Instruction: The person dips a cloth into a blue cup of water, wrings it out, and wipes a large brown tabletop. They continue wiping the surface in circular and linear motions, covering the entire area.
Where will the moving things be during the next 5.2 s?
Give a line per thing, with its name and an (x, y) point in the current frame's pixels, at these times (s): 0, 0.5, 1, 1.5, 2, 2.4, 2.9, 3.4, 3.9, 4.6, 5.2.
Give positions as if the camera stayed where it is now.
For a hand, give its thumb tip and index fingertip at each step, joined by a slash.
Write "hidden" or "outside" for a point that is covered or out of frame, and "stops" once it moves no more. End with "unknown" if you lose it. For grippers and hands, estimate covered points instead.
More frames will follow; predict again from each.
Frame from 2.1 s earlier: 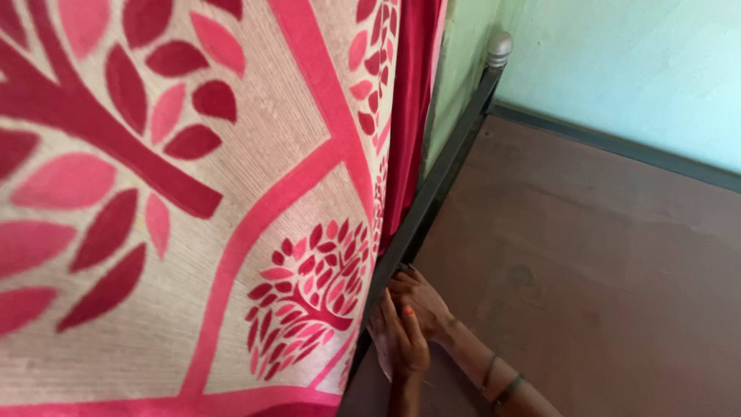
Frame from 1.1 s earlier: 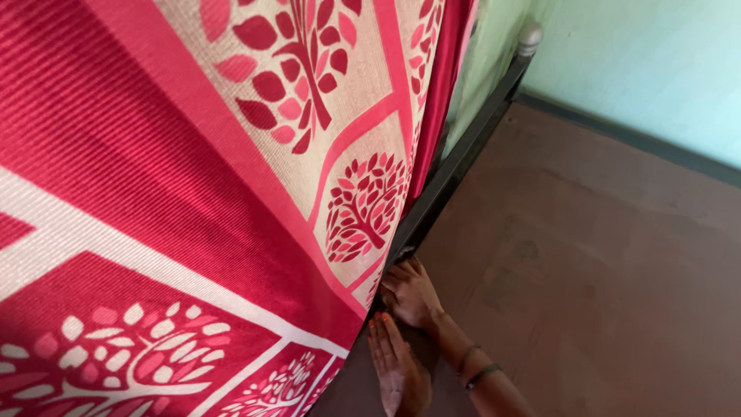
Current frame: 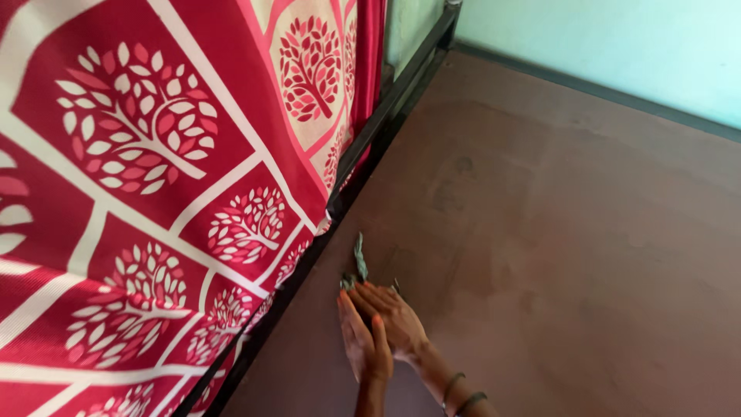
green and black patterned cloth: (360, 273) (474, 235) (505, 266) (435, 376) (506, 368) (502, 264) (408, 308) (430, 375) (379, 266) (323, 335) (499, 308)
left hand: (380, 316)/(344, 295) (407, 344)/(386, 314) (403, 338)/(380, 308) (409, 385)/(391, 354) (414, 388)/(390, 357) (414, 377)/(386, 350) (418, 384)/(387, 359) (368, 385)/(341, 362) (374, 388)/(336, 365) (352, 391)/(318, 373) (347, 393)/(319, 368)
right hand: (363, 328)/(353, 295) (495, 258)/(488, 226) (497, 287)/(511, 268) (441, 396)/(432, 378) (522, 378)/(533, 346) (487, 273)/(508, 243) (381, 336)/(380, 298) (415, 410)/(398, 376) (361, 285)/(354, 258) (306, 366)/(293, 337) (492, 330)/(491, 301)

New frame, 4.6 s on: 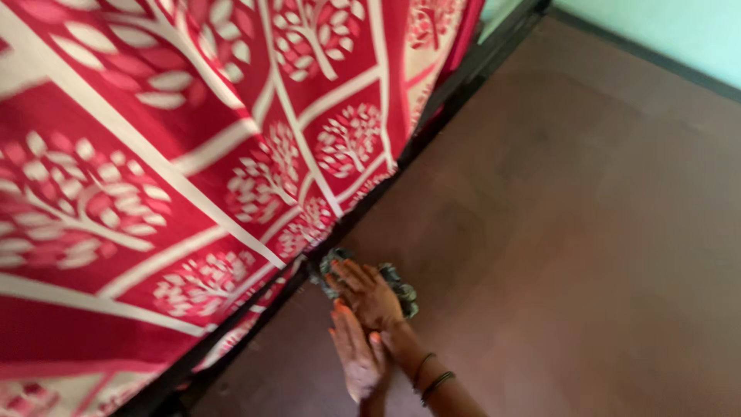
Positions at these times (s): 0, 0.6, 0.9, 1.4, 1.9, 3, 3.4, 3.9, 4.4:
green and black patterned cloth: (357, 278) (538, 286) (568, 328) (494, 390) outside outside outside outside outside
left hand: (376, 332)/(347, 309) (372, 332)/(349, 304) (407, 342)/(386, 306) (442, 355)/(428, 321) (565, 411)/(537, 368) (538, 402)/(509, 362) outside/(621, 382) outside outside/(736, 397)
right hand: (337, 302)/(329, 274) (526, 307)/(530, 278) (534, 325)/(550, 301) (504, 407)/(502, 370) outside outside outside outside outside

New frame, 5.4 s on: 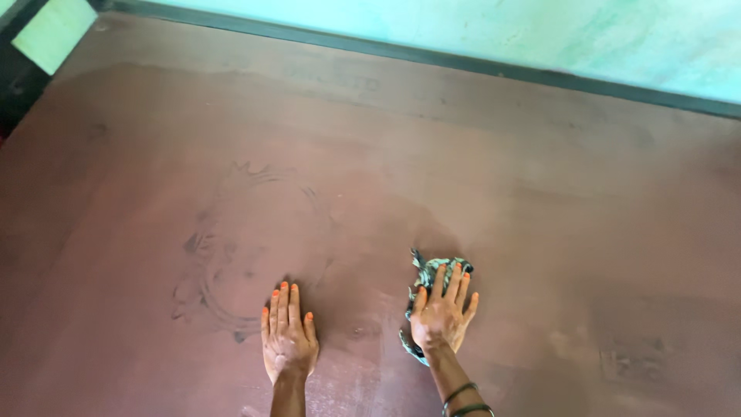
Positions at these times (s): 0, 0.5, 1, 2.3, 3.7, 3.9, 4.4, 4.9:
green and black patterned cloth: (435, 281) (436, 222) (417, 183) (368, 167) (461, 302) (492, 271) (507, 247) (501, 204)
left hand: (308, 312)/(290, 284) (408, 283)/(387, 254) (400, 281)/(379, 252) (394, 279)/(375, 249) (384, 279)/(371, 250) (387, 280)/(371, 251) (486, 294)/(461, 268) (507, 295)/(480, 268)
right hand: (421, 291)/(444, 268) (425, 231)/(440, 209) (408, 189)/(420, 170) (366, 172)/(368, 151) (459, 317)/(451, 288) (488, 284)/(491, 259) (500, 258)/(506, 236) (495, 210)/(503, 188)

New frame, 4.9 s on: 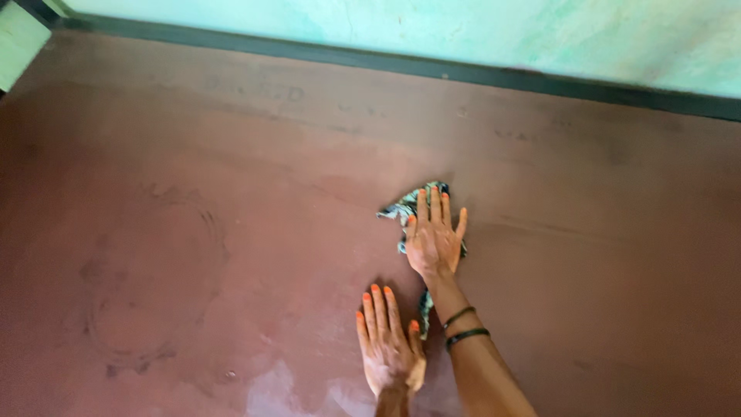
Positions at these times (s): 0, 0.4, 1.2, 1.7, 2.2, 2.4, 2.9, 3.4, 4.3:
green and black patterned cloth: (420, 211) (522, 231) (408, 239) (505, 210) (368, 222) (453, 212) (565, 277) (401, 369) (287, 291)
left hand: (413, 322)/(383, 290) (411, 319)/(385, 287) (408, 317)/(383, 284) (416, 318)/(388, 286) (411, 327)/(384, 290) (406, 319)/(378, 286) (411, 323)/(381, 291) (377, 374)/(351, 330) outside/(218, 398)
right hand: (413, 219)/(424, 191) (522, 239)/(538, 213) (399, 253)/(402, 222) (490, 208)/(510, 190) (363, 238)/(365, 209) (454, 221)/(463, 195) (552, 287)/(569, 261) (368, 397)/(355, 361) (281, 303)/(275, 275)

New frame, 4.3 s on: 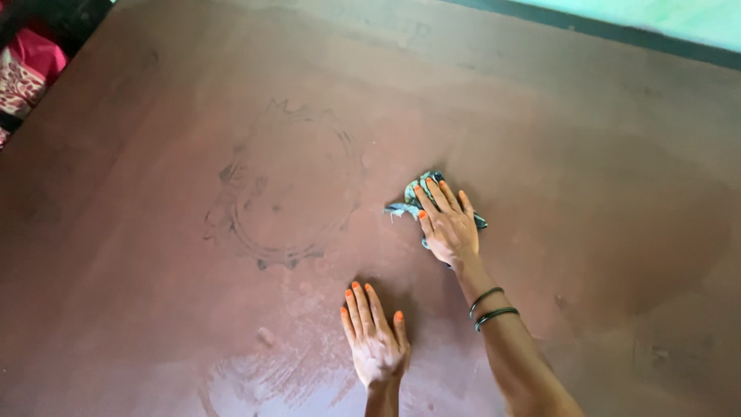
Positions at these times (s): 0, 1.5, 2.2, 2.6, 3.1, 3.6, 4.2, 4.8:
green and black patterned cloth: (430, 204) (681, 299) (684, 229) outside outside (716, 347) (718, 271) outside
left hand: (398, 312)/(365, 286) (639, 331)/(614, 295) (653, 330)/(628, 291) (658, 328)/(633, 289) (652, 328)/(618, 288) (651, 329)/(624, 294) (697, 324)/(666, 288) (701, 333)/(686, 292)
right hand: (422, 214)/(419, 188) (668, 310)/(678, 281) (672, 232)/(684, 210) outside (725, 332)/(740, 301) (701, 366)/(708, 329) (708, 285)/(718, 254) outside

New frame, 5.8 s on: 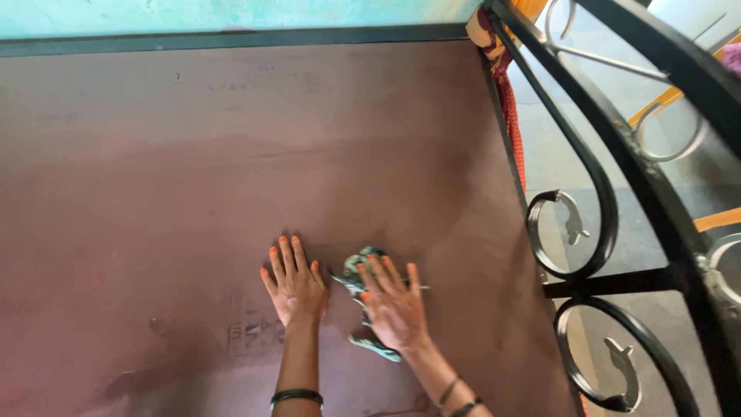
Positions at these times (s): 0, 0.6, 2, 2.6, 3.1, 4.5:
green and black patterned cloth: (368, 280) (451, 185) (488, 194) (364, 186) (454, 162) (463, 154)
left hand: (316, 262)/(292, 237) (400, 269)/(378, 239) (403, 268)/(382, 237) (399, 267)/(370, 242) (400, 267)/(364, 244) (379, 260)/(355, 238)
right hand: (365, 295)/(364, 263) (444, 187)/(452, 163) (477, 191)/(502, 176) (357, 196)/(360, 170) (451, 166)/(456, 142) (460, 154)/(468, 134)

